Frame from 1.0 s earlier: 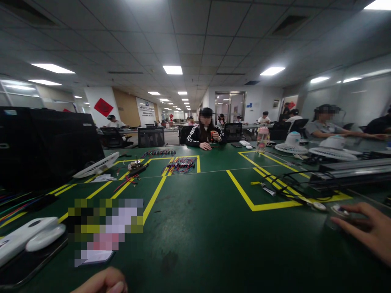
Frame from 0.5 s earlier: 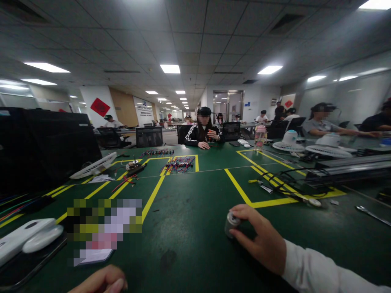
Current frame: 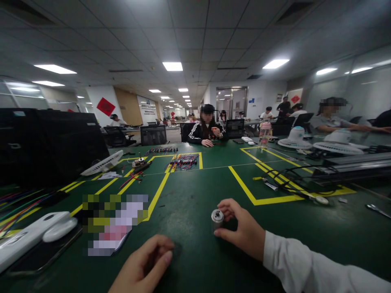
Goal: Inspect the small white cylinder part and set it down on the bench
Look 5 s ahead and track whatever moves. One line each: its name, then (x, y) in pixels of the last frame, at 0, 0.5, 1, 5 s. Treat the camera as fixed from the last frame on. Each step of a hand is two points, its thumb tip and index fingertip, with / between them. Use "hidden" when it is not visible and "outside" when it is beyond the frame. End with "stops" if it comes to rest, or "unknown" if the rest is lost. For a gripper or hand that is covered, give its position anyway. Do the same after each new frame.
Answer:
left hand: (172, 249)/(175, 251) (214, 205)/(216, 209) (214, 228)/(219, 226) (184, 241)/(186, 236)
right hand: (218, 234)/(218, 209) (219, 233)/(217, 214) (226, 230)/(223, 213) (218, 235)/(216, 211)

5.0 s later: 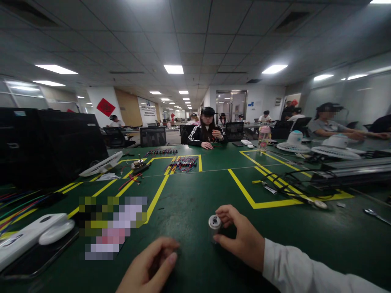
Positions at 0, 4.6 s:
left hand: (184, 245)/(186, 240) (191, 240)/(191, 233)

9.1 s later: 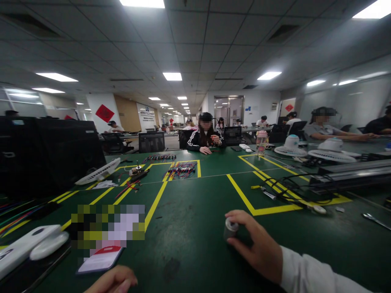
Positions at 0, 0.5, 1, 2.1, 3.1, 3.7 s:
small silver-white cylinder part: (231, 230) (214, 235) stops
right hand: (238, 241)/(232, 222) (218, 250)/(217, 218) (218, 252)/(216, 221) (220, 253)/(215, 230) stops

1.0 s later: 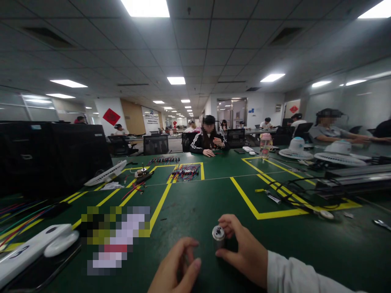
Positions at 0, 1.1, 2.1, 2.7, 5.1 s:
small silver-white cylinder part: (218, 238) (220, 239) (221, 239) (220, 238) (329, 224)
left hand: (205, 253)/(205, 241) (215, 230)/(222, 229) (219, 226)/(225, 230) (211, 223)/(217, 223) unknown
right hand: (221, 255)/(219, 224) (223, 256)/(219, 233) (222, 255)/(221, 235) (224, 256)/(220, 235) (329, 209)/(327, 207)

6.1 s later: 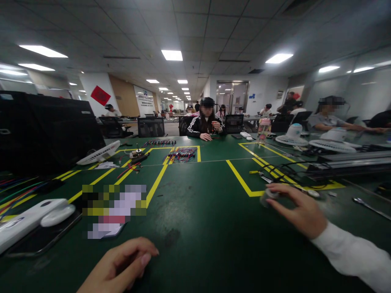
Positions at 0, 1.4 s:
small silver-white cylinder part: (269, 199) (219, 211)
right hand: (273, 203)/(272, 190) (222, 220)/(218, 204)

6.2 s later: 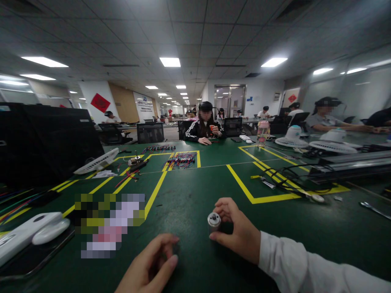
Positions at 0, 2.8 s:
small silver-white cylinder part: (214, 225) (323, 206)
right hand: (214, 238)/(215, 209) (274, 202)/(270, 198)

